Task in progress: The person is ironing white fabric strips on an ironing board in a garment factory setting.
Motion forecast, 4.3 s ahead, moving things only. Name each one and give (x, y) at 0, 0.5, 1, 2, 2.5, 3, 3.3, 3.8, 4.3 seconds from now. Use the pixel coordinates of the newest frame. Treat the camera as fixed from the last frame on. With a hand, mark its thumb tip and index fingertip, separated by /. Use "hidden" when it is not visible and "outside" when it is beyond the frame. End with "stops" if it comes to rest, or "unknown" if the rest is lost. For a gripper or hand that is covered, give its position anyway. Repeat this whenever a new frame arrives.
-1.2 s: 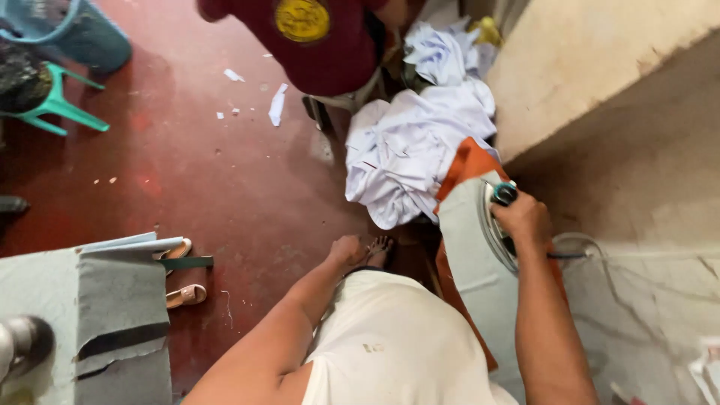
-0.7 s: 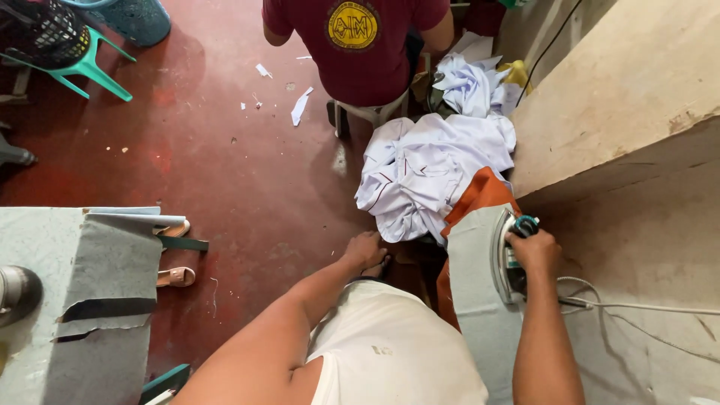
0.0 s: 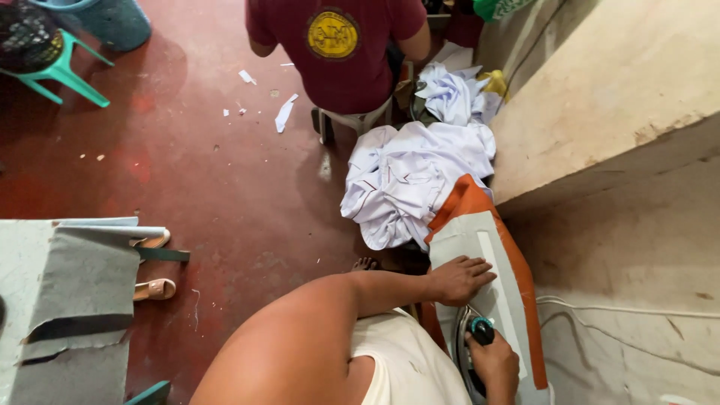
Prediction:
steel clothes iron with teal and black handle: (475, 354) outside outside (477, 287) (470, 277) (497, 321) (499, 285) (503, 278) (499, 284)
left hand: (481, 289)/(495, 275) (494, 354)/(525, 344) (470, 400)/(521, 397) (418, 265)/(417, 235) (446, 264)/(455, 236) (456, 283)/(472, 254) (451, 279)/(469, 252) (458, 283)/(476, 256) (450, 256)/(450, 228)

